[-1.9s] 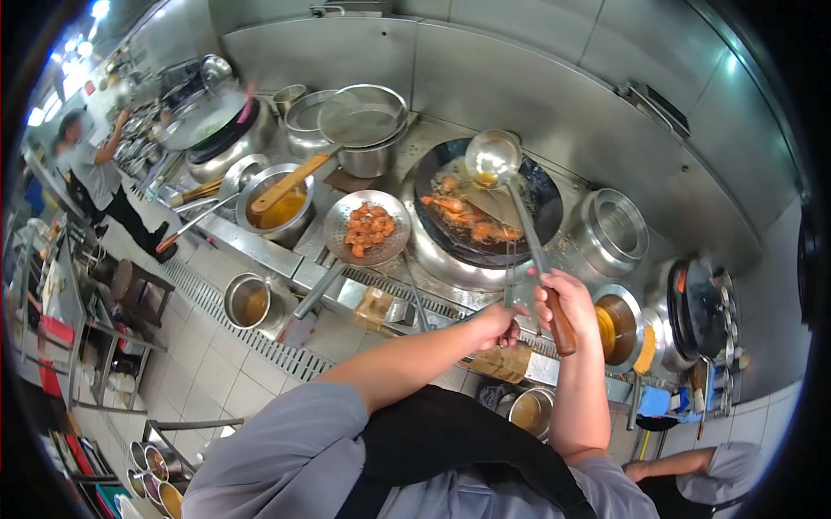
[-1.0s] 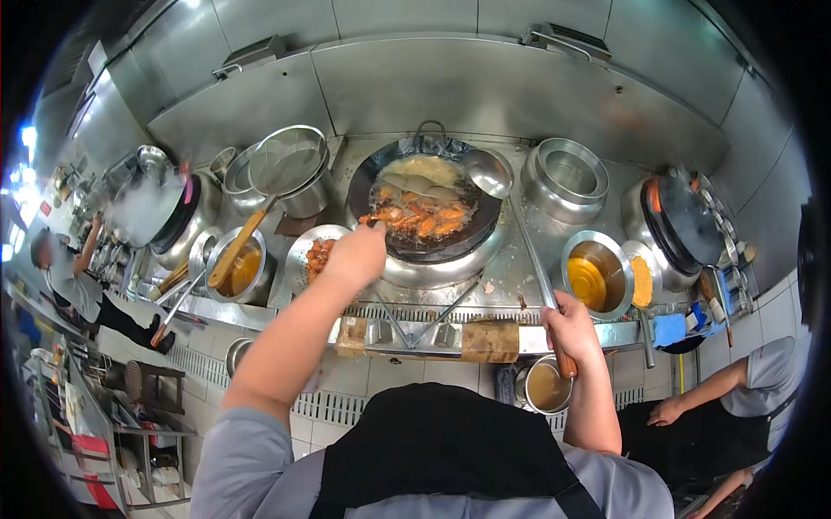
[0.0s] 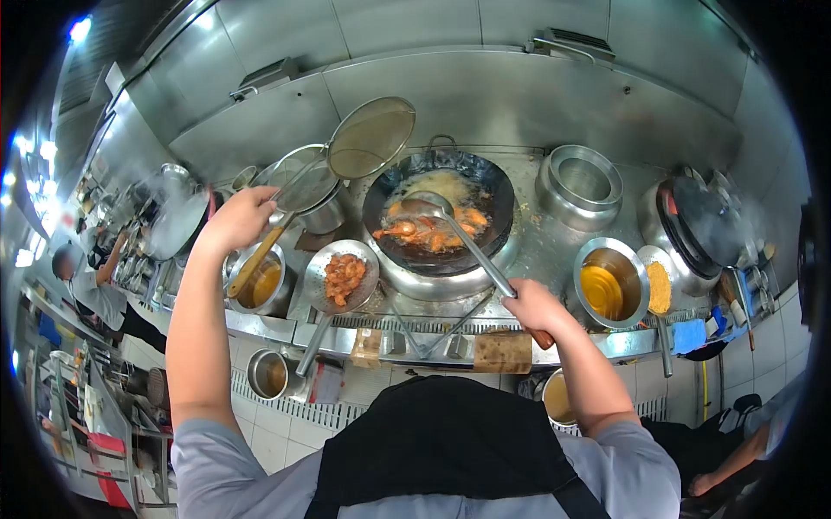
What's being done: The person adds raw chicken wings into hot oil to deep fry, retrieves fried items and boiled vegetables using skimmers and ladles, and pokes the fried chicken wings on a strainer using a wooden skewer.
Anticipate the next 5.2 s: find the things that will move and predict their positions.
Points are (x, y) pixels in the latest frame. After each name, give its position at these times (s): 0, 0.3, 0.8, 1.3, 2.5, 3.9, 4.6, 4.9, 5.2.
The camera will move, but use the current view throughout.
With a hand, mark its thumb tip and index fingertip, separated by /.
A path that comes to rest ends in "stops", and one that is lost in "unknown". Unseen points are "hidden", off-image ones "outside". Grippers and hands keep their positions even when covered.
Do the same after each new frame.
steel ladle with wooden grip: (427, 206) (419, 206) (391, 214) (391, 217) (404, 155) (411, 150) (418, 114) (417, 100) (390, 188)
fine mesh skimmer with wire handle: (370, 138) (331, 169) (293, 203) (348, 171) (390, 195) (391, 195) (394, 189) (392, 181) (387, 190)
fried half chicken: (413, 231) (407, 232) (382, 226) (388, 216) (412, 192) (406, 186) (405, 185) (404, 177) (409, 189)
left hand: (275, 206)/(277, 199) (250, 275)/(256, 258) (249, 336)/(253, 318) (323, 279)/(324, 267) (368, 266)/(371, 264) (323, 300)/(338, 289) (325, 298)/(339, 288) (323, 291)/(338, 281) (338, 274)/(350, 268)
right hand: (506, 300)/(510, 295) (487, 287)/(486, 293) (449, 276)/(437, 284) (449, 277)/(437, 286) (460, 280)/(469, 269) (448, 339)/(457, 325) (454, 330)/(472, 309) (451, 309)/(463, 295) (419, 302)/(412, 304)

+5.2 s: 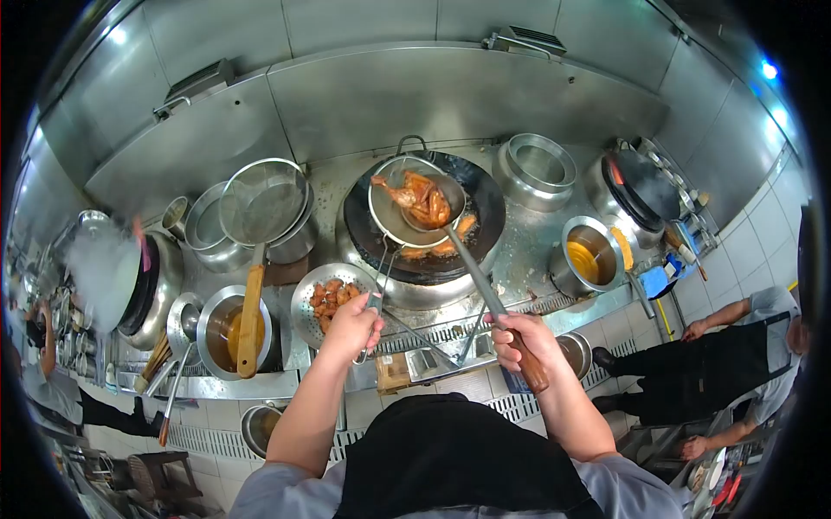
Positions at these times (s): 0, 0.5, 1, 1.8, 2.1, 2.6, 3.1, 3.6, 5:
steel ladle with wooden grip: (436, 202) (582, 278) (672, 499) hidden hidden hidden (590, 270) (471, 180) (457, 196)
fine mesh skimmer with wire handle: (414, 204) (416, 194) hidden hidden hidden (418, 194) (370, 145) (380, 194) (450, 232)
fried half chicken: (419, 199) (518, 233) (656, 447) outside outside outside outside hidden hidden
left hand: (376, 310)/(383, 298) (408, 269)/(413, 260) (491, 267)/(491, 262) (486, 265)/(485, 269) (445, 255)/(444, 262) (400, 257)/(404, 253) (330, 271)/(331, 252) (355, 292)/(348, 284) (419, 312)/(417, 305)
right hand: (503, 316)/(490, 321) (554, 409)/(539, 406) outside outside outside outside (586, 458)/(588, 439) (527, 266)/(531, 262) (526, 306)/(523, 299)

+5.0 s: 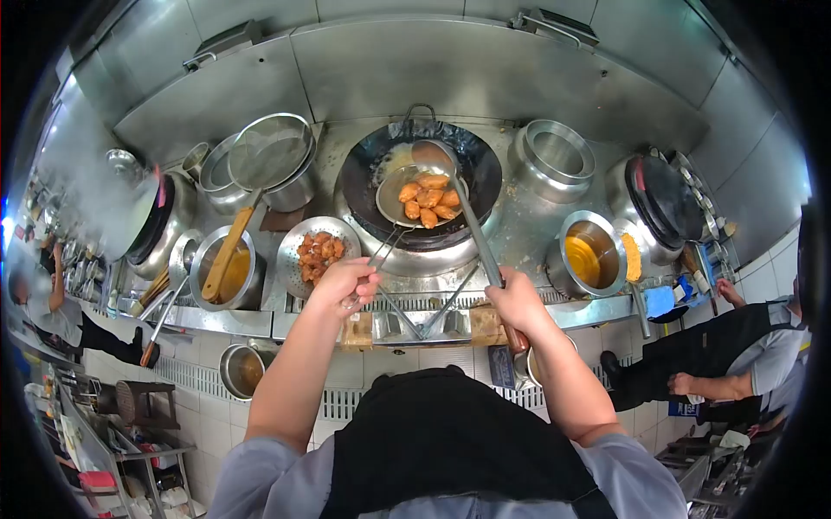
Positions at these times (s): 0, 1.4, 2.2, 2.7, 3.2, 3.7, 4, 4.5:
steel ladle with wooden grip: (434, 160) (439, 135) (529, 180) (482, 138) (425, 159) (452, 162) (457, 182) (422, 180)
fine mesh skimmer with wire handle: (418, 193) (427, 173) (323, 139) (249, 159) (229, 150) (248, 104) (362, 139) (374, 161)
batch of fried chicken wings: (430, 200) (434, 184) (329, 147) (261, 165) stops
left hand: (372, 268)/(373, 261) (356, 259)/(368, 249) (274, 239)/(279, 228) (249, 214)/(257, 216) (222, 213)/(227, 219) (215, 208)/(217, 190) (314, 209)/(316, 202) (342, 239)/(350, 230)
right hand: (490, 286)/(490, 278) (507, 250)/(498, 247) (549, 286)/(551, 287) (529, 256)/(528, 250) (472, 234)/(467, 237) (528, 270)/(527, 260) (567, 278)/(561, 252) (495, 280)/(494, 267)

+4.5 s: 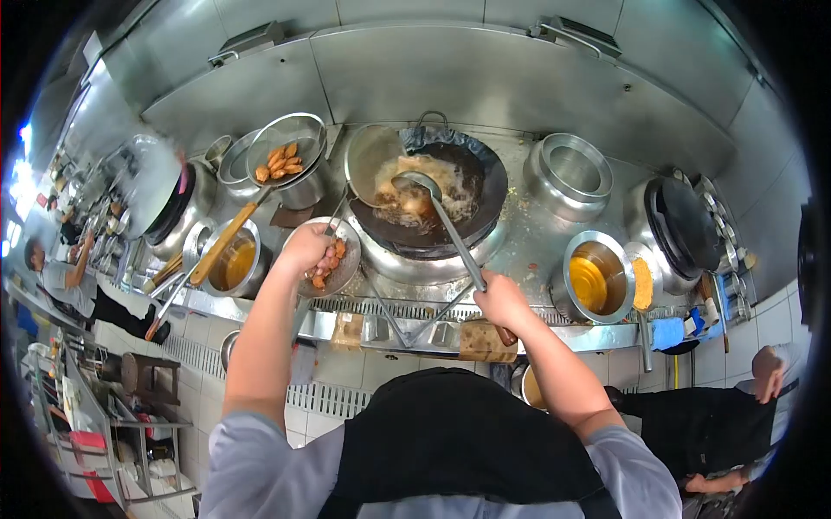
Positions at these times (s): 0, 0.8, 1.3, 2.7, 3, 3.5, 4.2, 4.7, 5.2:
steel ladle with wooden grip: (415, 188) (443, 178) (470, 166) (329, 69) (402, 79) (632, 452) outside outside outside
fine mesh skimmer with wire handle: (378, 166) (367, 117) (422, 160) (417, 196) stops
perforated steel skimmer: (326, 257) (326, 257) (326, 257) hidden (383, 164) (527, 375) outside hidden hidden
batch of small fried meat chunks: (328, 261) (328, 261) (328, 261) hidden (375, 157) (537, 388) outside outside outside
left hand: (331, 242)/(340, 233) (285, 202)/(292, 185) (340, 232)/(348, 211) unknown
right hand: (481, 296)/(484, 282) (495, 324)/(504, 303) (507, 323)/(518, 305) (413, 339)/(425, 293) (431, 325)/(445, 292) outside outside outside outside

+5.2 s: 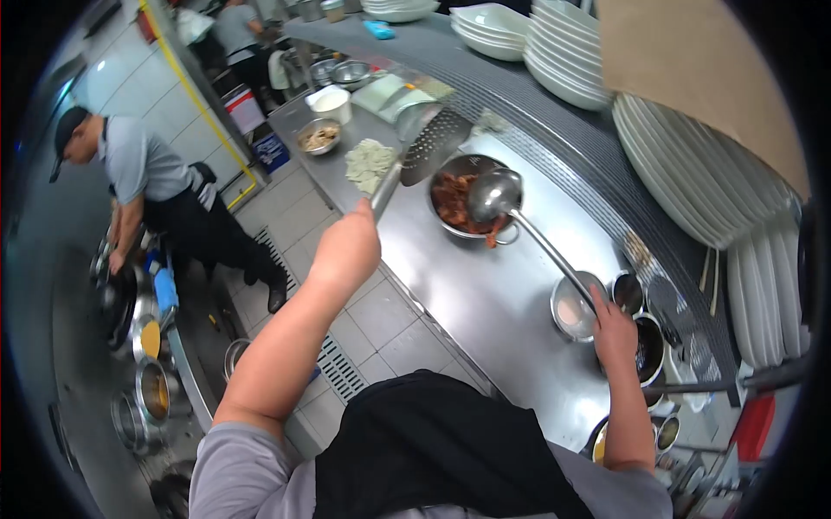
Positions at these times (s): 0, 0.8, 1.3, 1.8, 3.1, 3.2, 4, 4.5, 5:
steel ladle with wooden grip: (495, 195) (158, 355) (153, 489) (173, 472) hidden hidden hidden hidden hidden
perforated steel skimmer: (435, 145) (203, 450) outside outside outside stops
left hand: (360, 232)/(359, 214) outside outside outside outside outside outside unknown
right hand: (602, 323)/(595, 286) (326, 382)/(320, 374) (251, 466)/(244, 463) (227, 453)/(222, 447) outside outside unknown

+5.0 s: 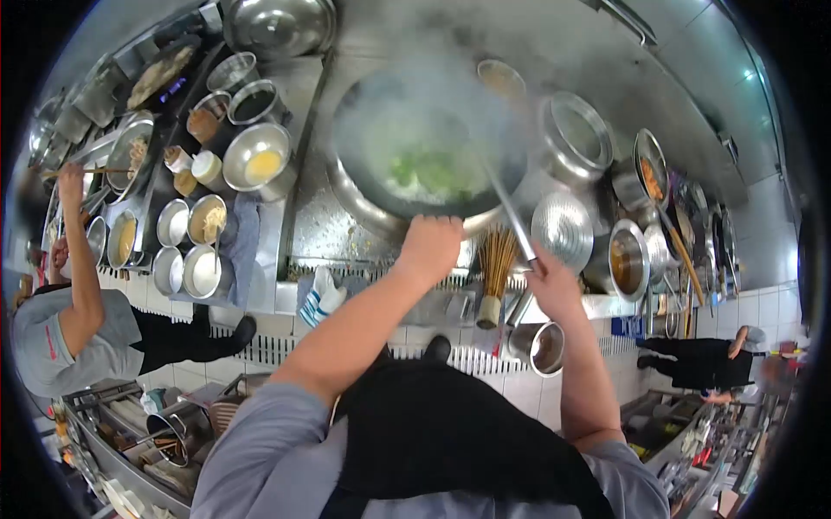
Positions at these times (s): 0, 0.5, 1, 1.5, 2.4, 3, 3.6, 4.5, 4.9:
steel ladle with wooden grip: (465, 134) (476, 168) (437, 162) (447, 80) (431, 112) (452, 174) (486, 103) (423, 155) (423, 155)
blue and white striped cloth: (322, 297) (325, 291) (324, 288) (315, 314) (346, 331) (346, 342) (335, 351) (358, 336) (356, 340)
green broccoli florets: (431, 173) (431, 173) (431, 173) (431, 173) (418, 148) (447, 151) (423, 146) (435, 185) (422, 184)
left hand: (458, 234)/(448, 233) (331, 306)/(314, 284) (339, 308)/(326, 294) (299, 291)/(325, 286) (353, 318)/(368, 315) (357, 322)/(364, 321) (349, 334)/(353, 331) (375, 321)/(378, 322) (373, 325)/(376, 323)
right hand: (534, 269)/(536, 238) (587, 337)/(591, 299) (532, 325)/(521, 298) (555, 190)/(538, 186) (503, 243)/(498, 238) (626, 324)/(621, 281) (524, 235)/(531, 215) (535, 316)/(523, 308) (537, 321)/(521, 302)

